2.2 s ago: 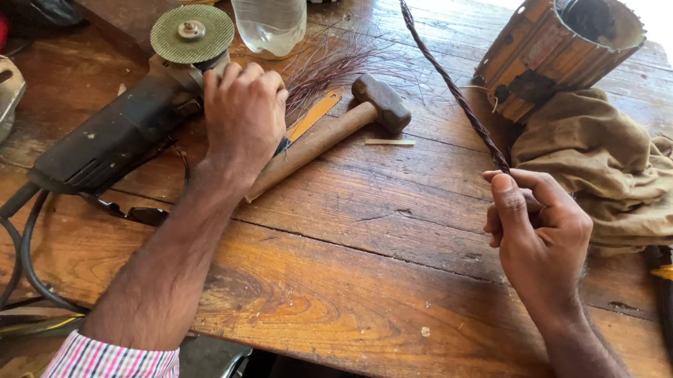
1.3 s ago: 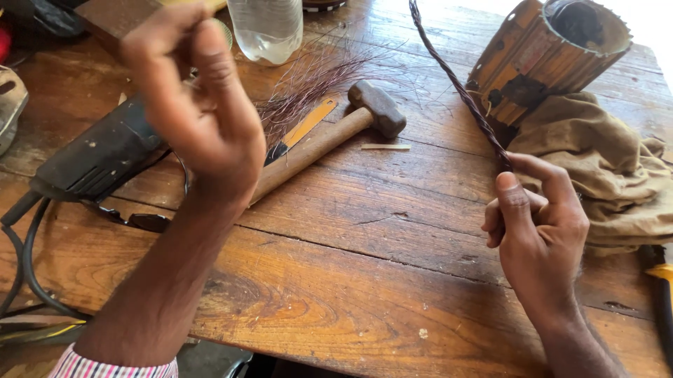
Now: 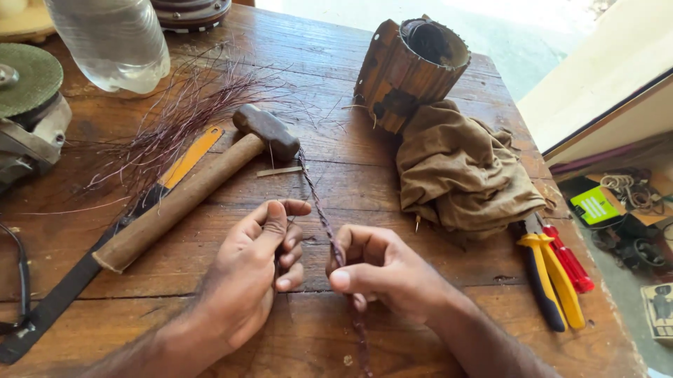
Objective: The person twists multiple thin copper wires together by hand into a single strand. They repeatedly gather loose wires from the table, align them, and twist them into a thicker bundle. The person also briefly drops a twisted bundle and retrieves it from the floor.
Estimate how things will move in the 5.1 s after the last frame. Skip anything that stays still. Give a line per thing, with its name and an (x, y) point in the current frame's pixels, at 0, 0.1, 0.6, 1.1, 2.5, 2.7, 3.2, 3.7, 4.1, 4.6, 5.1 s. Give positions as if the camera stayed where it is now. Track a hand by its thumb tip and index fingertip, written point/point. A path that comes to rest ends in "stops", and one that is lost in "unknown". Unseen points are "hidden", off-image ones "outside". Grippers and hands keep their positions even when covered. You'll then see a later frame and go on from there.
twisted copper wire bundle: (338, 257) (336, 260) (369, 243) (358, 230) stops
thin copper wire strand: (277, 236) (280, 239) (270, 238) (319, 248) (337, 241) (340, 246) (345, 252) (350, 262) (357, 272) (364, 283) (321, 245)
left hand: (279, 207)/(304, 214) (285, 209)/(306, 216) (280, 208)/(302, 215) (319, 236)/(336, 253) (338, 253)/(353, 285) (342, 258)/(358, 290) (349, 275)/(364, 298) (356, 287)/(375, 317) (361, 307)/(377, 338) (328, 230)/(336, 223) (323, 231)/(332, 240)
right hand: (337, 278)/(341, 268) (335, 282)/(342, 271) (361, 246)/(378, 259) (356, 215)/(348, 214) (356, 226)/(345, 227) (355, 226)/(348, 231) (371, 206)/(361, 210) (372, 207)/(358, 212) (367, 219)/(357, 226) (360, 235)/(354, 243) (330, 247)/(317, 263)

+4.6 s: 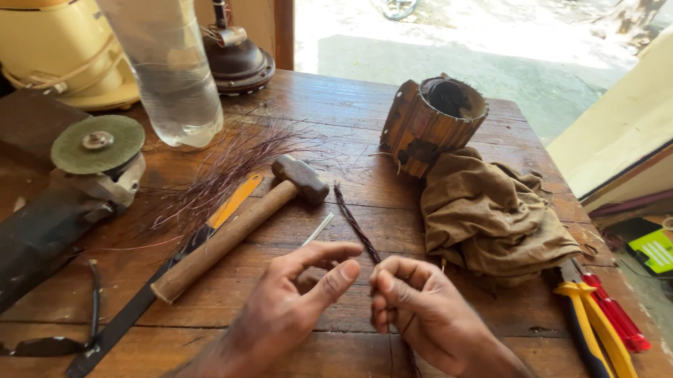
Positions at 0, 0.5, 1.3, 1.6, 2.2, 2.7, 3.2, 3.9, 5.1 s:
twisted copper wire bundle: (377, 262) (377, 262) (377, 262) (377, 262) (377, 262) (377, 262) (377, 262) (381, 258) (357, 342)
thin copper wire strand: (389, 325) (347, 285) (304, 257) (283, 246) (269, 201) (343, 268) (333, 274) (331, 274) (350, 272)
left hand: (352, 271)/(361, 264) (349, 271)/(357, 281) (232, 175)/(233, 183) (189, 158)/(188, 160) (221, 170)/(222, 172) (321, 234)/(331, 243) (324, 234)/(330, 231) (326, 242)/(331, 232) (339, 252)/(348, 258)
right hand: (385, 277)/(379, 284) (356, 288)/(344, 303) (349, 305)/(344, 329) (356, 315)/(351, 336) (450, 205)/(401, 234) (360, 290)/(354, 266) (388, 250)/(386, 241) (391, 257)/(391, 249) (360, 286)/(361, 278)

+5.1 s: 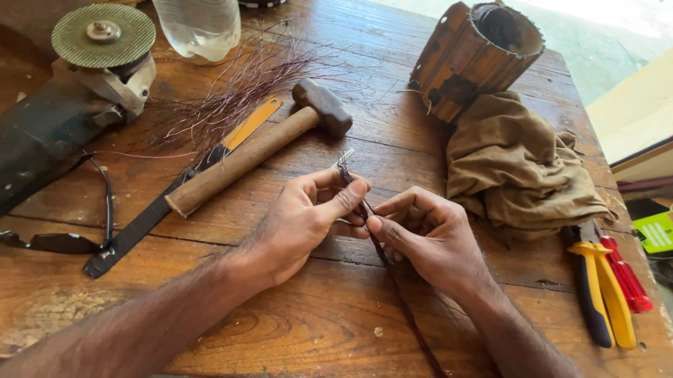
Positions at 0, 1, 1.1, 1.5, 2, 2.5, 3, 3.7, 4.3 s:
twisted copper wire bundle: (387, 265) (375, 248) (372, 249) (369, 156) (361, 165) (326, 159) (321, 131) (342, 154) (327, 150)
thin copper wire strand: (368, 208) (356, 200) (355, 197) (339, 186) (367, 189) hidden hidden hidden hidden
left hand: (361, 185)/(368, 194) (332, 155)/(341, 164) (324, 147)/(335, 157) (270, 109)/(282, 115) (245, 96)/(253, 100) (223, 76)/(238, 87) (191, 83)/(206, 93) (237, 97)/(253, 106) (214, 80)/(231, 91)
right hand: (376, 223)/(378, 216) (372, 228)/(366, 219) (378, 229)/(368, 216) (369, 237)/(353, 228) (388, 233)/(372, 230) (421, 197)/(417, 182) (452, 180)/(476, 153) (420, 191)/(427, 179) (400, 205)/(404, 181)

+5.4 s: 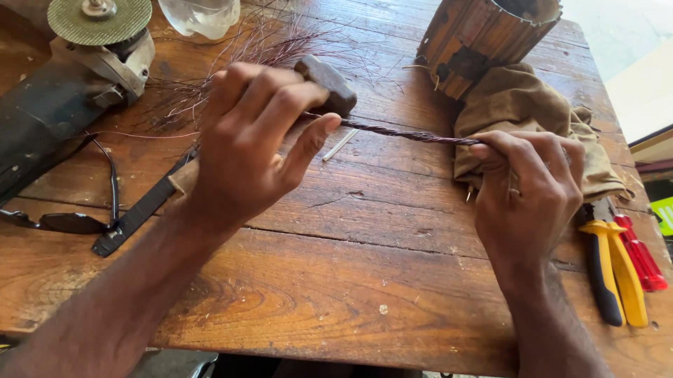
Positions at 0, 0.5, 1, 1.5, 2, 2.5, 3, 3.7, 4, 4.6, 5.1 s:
twisted copper wire bundle: (405, 134) (409, 144) (410, 138) (380, 148) (397, 155) (379, 168) (398, 151) (395, 223) (393, 210) (387, 196) (394, 189)
left hand: (321, 117)/(307, 100) (323, 153)/(334, 153) (336, 161)/(344, 166) (310, 116)/(316, 113) (326, 165)/(336, 174) (326, 144)/(338, 143) (333, 154)/(344, 145) (387, 238)/(410, 254) (384, 236)/(403, 243) (388, 200)/(393, 243) (388, 191)/(366, 238)
right hand: (480, 138)/(487, 141) (493, 136)/(497, 138) (475, 138)/(471, 127) (422, 184)/(410, 188) (436, 149)/(444, 144) (405, 186)/(414, 188) (438, 160)/(452, 154) (430, 193)/(423, 159) (381, 275)/(429, 134) (349, 290)/(402, 151) (362, 249)/(403, 155)

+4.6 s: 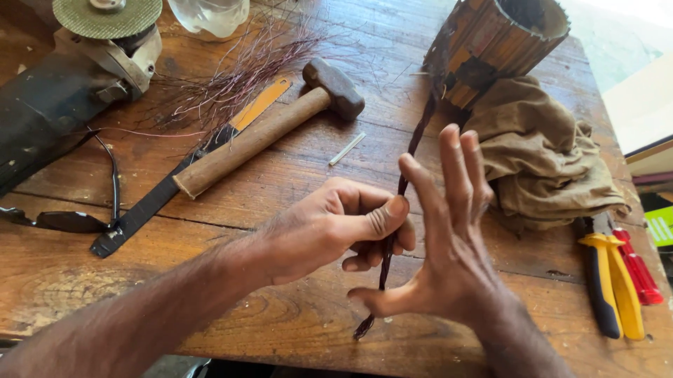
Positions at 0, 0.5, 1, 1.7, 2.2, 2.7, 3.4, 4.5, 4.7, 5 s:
twisted copper wire bundle: (397, 205) (404, 197) (365, 203) (363, 182) (377, 173) (347, 164) (360, 191) (382, 189) (383, 193) (407, 178)
left hand: (400, 209)/(401, 251) (399, 199)/(375, 246) (384, 172)/(370, 219) (366, 154)/(367, 196) (373, 155)/(381, 158) (329, 129)/(358, 161) (368, 162)/(393, 203) (368, 167)/(389, 170) (375, 169)/(392, 177) (382, 173)/(373, 152)
right hand: (354, 297)/(415, 160) (368, 256)/(415, 164) (386, 233)/(408, 168) (382, 250)/(442, 137) (368, 231)/(399, 166) (435, 179)/(385, 172) (410, 193)/(410, 174) (395, 204)/(385, 183) (390, 207)/(371, 197) (416, 194)/(391, 200)

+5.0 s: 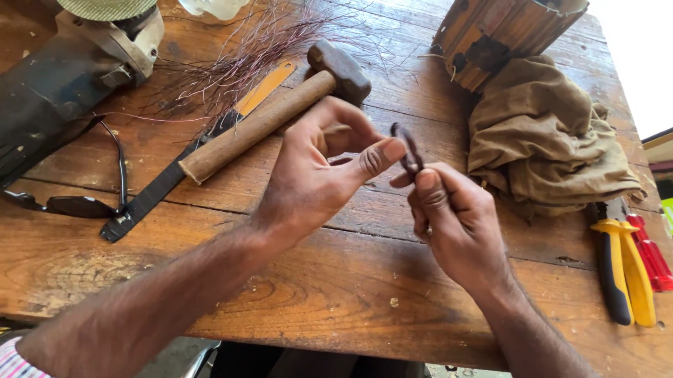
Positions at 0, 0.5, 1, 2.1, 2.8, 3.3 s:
twisted copper wire bundle: (414, 163) (389, 180) (407, 184) (408, 170) (395, 178) (385, 168)
left hand: (388, 157)/(379, 136) (378, 150)/(396, 167) (386, 183)/(415, 145) (391, 175)/(410, 135) (376, 139)/(398, 151) (369, 140)/(394, 144)
right hand: (423, 178)/(398, 185) (394, 190)/(396, 178) (429, 181)/(422, 217) (415, 183)/(407, 186) (410, 178)/(401, 226) (398, 182)/(384, 217)

